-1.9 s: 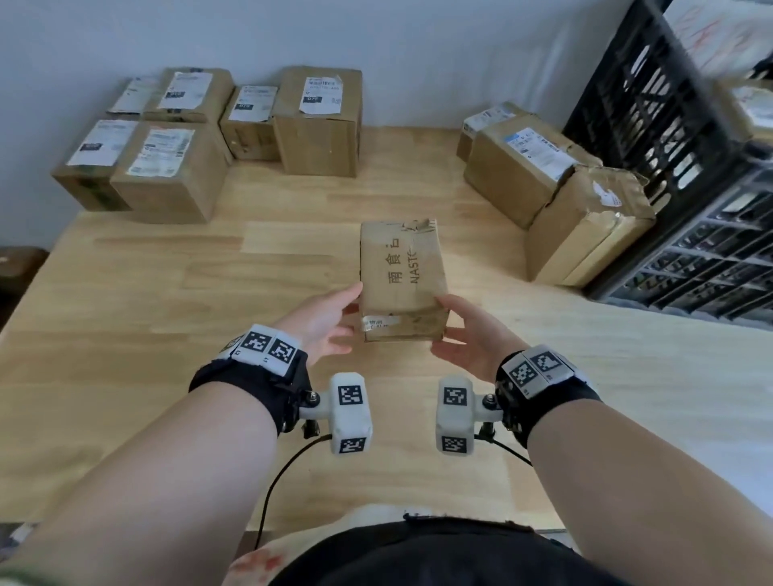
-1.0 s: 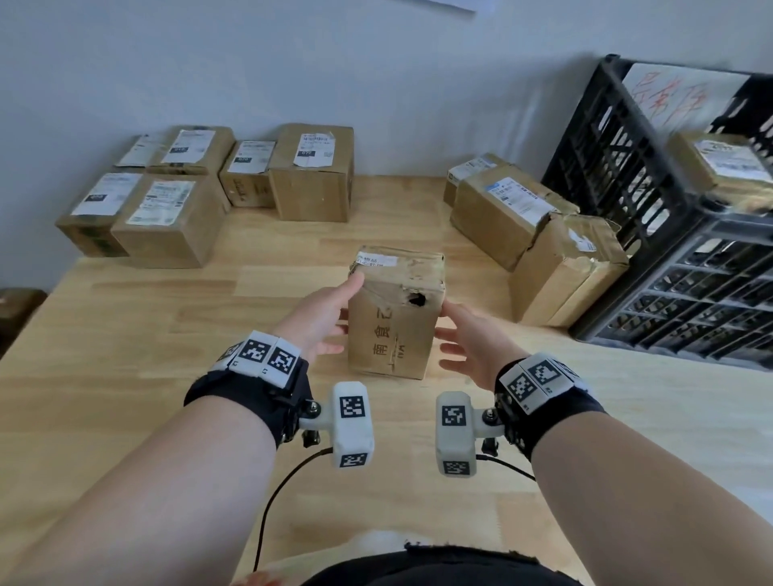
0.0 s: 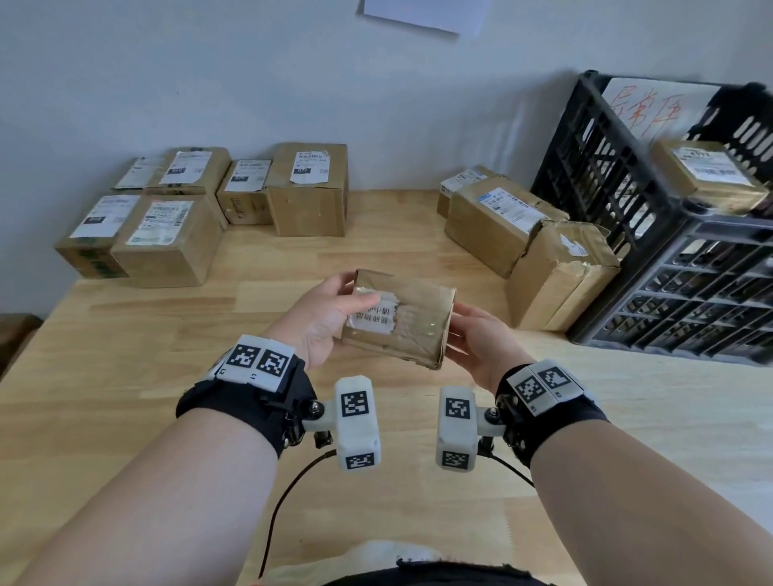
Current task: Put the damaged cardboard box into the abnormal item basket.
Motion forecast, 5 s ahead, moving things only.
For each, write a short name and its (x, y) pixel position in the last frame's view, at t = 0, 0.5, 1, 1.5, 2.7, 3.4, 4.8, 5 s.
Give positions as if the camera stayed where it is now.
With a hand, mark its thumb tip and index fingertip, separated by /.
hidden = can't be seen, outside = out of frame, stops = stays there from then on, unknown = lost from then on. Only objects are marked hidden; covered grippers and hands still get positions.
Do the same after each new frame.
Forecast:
cardboard box with printed characters and a hole: (399, 318) (394, 311) (387, 323) (398, 315) (398, 360) (396, 350) (388, 352) (381, 342)
left hand: (378, 297)/(371, 275) (349, 300)/(332, 283) (319, 289)/(337, 312) (308, 271)/(342, 308) (383, 352)/(361, 351) (366, 301)/(339, 321) (350, 287)/(332, 314) (351, 290)/(325, 310)
right hand: (444, 322)/(440, 308) (435, 301)/(463, 319) (462, 291)/(451, 316) (487, 279)/(455, 300) (409, 349)/(445, 335) (422, 303)/(445, 323) (414, 297)/(435, 311) (406, 301)/(437, 302)

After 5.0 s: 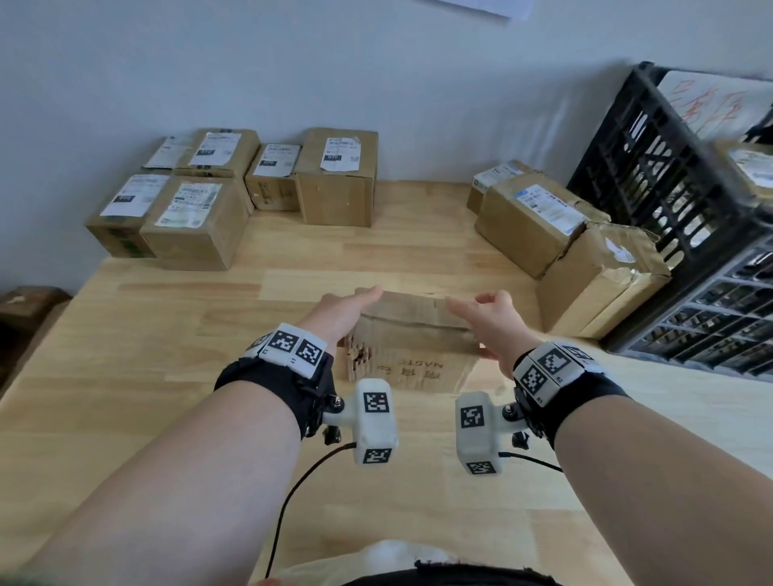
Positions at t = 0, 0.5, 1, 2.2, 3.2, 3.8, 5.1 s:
cardboard box with printed characters and a hole: (411, 341) (410, 344) (410, 344) (416, 371) (397, 330) (397, 335) (433, 280)
left hand: (384, 286)/(353, 303) (388, 334)/(363, 331) (390, 330)/(359, 333) (394, 359)/(359, 349) (366, 285)/(350, 317) (395, 318)/(374, 311) (402, 264)/(409, 268)
right hand: (440, 300)/(470, 302) (429, 329)/(456, 329) (431, 325)/(459, 329) (435, 362)/(467, 357) (424, 306)/(436, 280) (408, 312)/(426, 281) (475, 240)/(453, 272)

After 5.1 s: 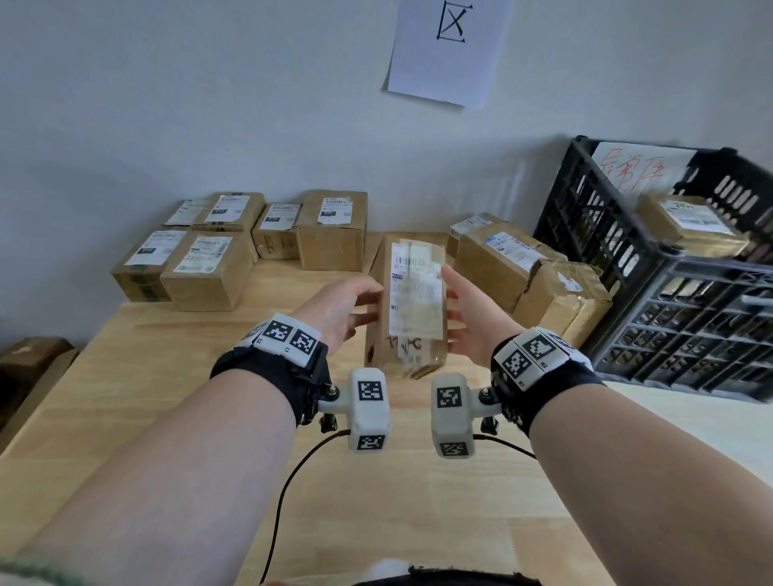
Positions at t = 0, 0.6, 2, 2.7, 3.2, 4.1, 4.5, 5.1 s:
cardboard box with printed characters and a hole: (408, 304) (401, 330) (392, 347) (449, 357) (494, 258) outside (743, 175) (655, 203)
left hand: (383, 292)/(389, 296) (391, 291)/(396, 312) (377, 285)/(377, 326) (413, 297)/(420, 336) (441, 246)/(438, 262) (695, 161)/(674, 172) (662, 170)/(627, 184) (641, 174)/(620, 182)
right hand: (440, 271)/(424, 298) (425, 302)/(418, 318) (428, 301)/(417, 346) (435, 380)/(465, 329) (480, 269)/(509, 230) outside (700, 167)/(692, 189) (622, 223)/(632, 227)

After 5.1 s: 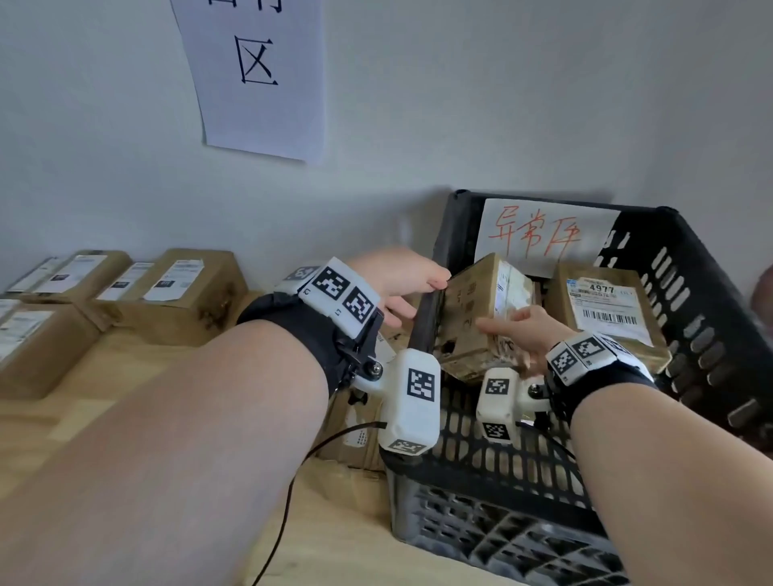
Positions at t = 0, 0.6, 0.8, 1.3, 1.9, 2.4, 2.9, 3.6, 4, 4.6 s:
cardboard box with printed characters and a hole: (486, 317) (468, 328) (467, 329) (467, 330) (460, 368) (460, 368) (460, 368) (460, 368) hidden hidden
torn cardboard box with 010 label: (354, 435) (354, 435) (354, 435) (354, 435) (354, 435) (354, 435) (331, 452) (174, 553) outside outside
left hand: (446, 282)/(440, 282) (446, 280)/(431, 275) (447, 280)/(431, 273) (446, 282)/(433, 279) (439, 280)/(430, 278) (306, 343)/(310, 345) (204, 438)/(218, 436) (172, 467)/(195, 478) (123, 518)/(132, 519) outside
right hand: (477, 325)/(511, 322) (474, 343)/(478, 299) (477, 337)/(481, 300) (484, 330)/(461, 317) (481, 304)/(478, 297) (373, 268)/(362, 268) (319, 424)/(361, 392) (204, 461)/(233, 458) (190, 524)/(228, 501) outside

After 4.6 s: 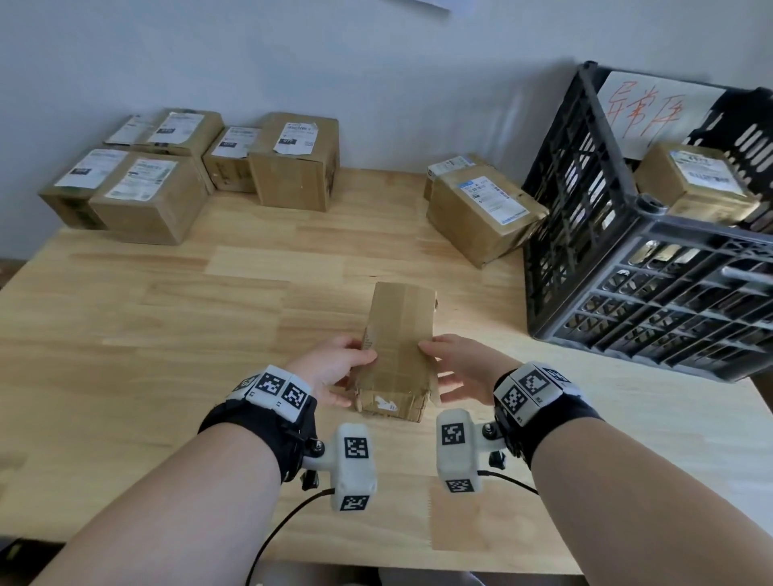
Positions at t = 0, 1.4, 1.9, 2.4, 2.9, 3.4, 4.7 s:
torn cardboard box with 010 label: (397, 350) (406, 371) (418, 340) (391, 353) (389, 332) (405, 324) (396, 377)
left hand: (376, 357)/(375, 353) (385, 367)/(376, 381) (401, 299)/(389, 329) (330, 343)/(331, 347) (333, 294)/(342, 319) (326, 279)/(347, 322) (367, 367)/(340, 360)
right hand: (416, 344)/(416, 352) (423, 361)/(420, 377) (452, 323)/(437, 324) (430, 335)/(458, 327) (437, 303)/(427, 328) (464, 291)/(452, 323) (417, 373)/(438, 378)

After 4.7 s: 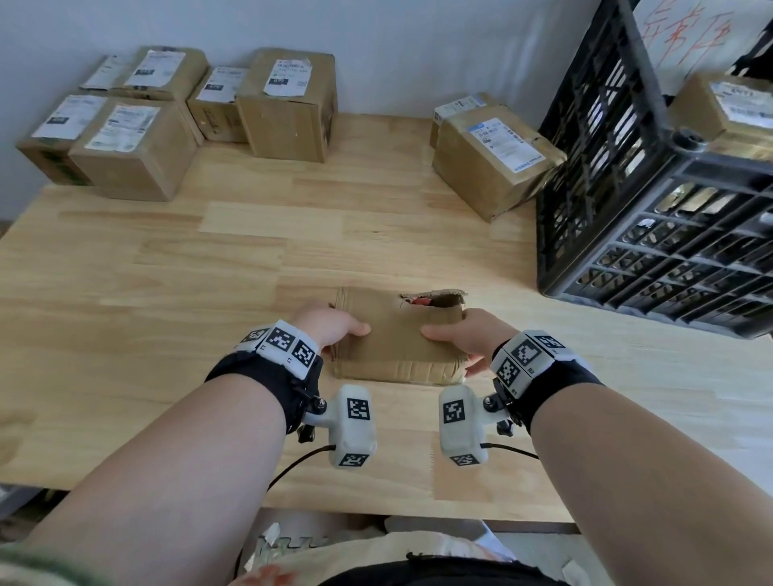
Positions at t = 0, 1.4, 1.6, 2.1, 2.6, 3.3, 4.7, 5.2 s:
torn cardboard box with 010 label: (399, 335) (406, 332) (406, 331) (405, 323) (405, 326) (409, 316) (340, 307) (339, 314)
left hand: (368, 325)/(340, 318) (374, 305)/(350, 300) (374, 304)/(342, 300) (365, 267)/(362, 295) (372, 324)/(351, 305) (365, 259)/(348, 280) (334, 267)/(319, 287) (331, 296)/(305, 285)
right hand: (420, 331)/(442, 336) (431, 312)/(454, 305) (432, 310)/(453, 304) (441, 283)/(459, 289) (428, 323)/(451, 313) (432, 270)/(447, 289) (353, 281)/(365, 263) (341, 296)/(365, 292)

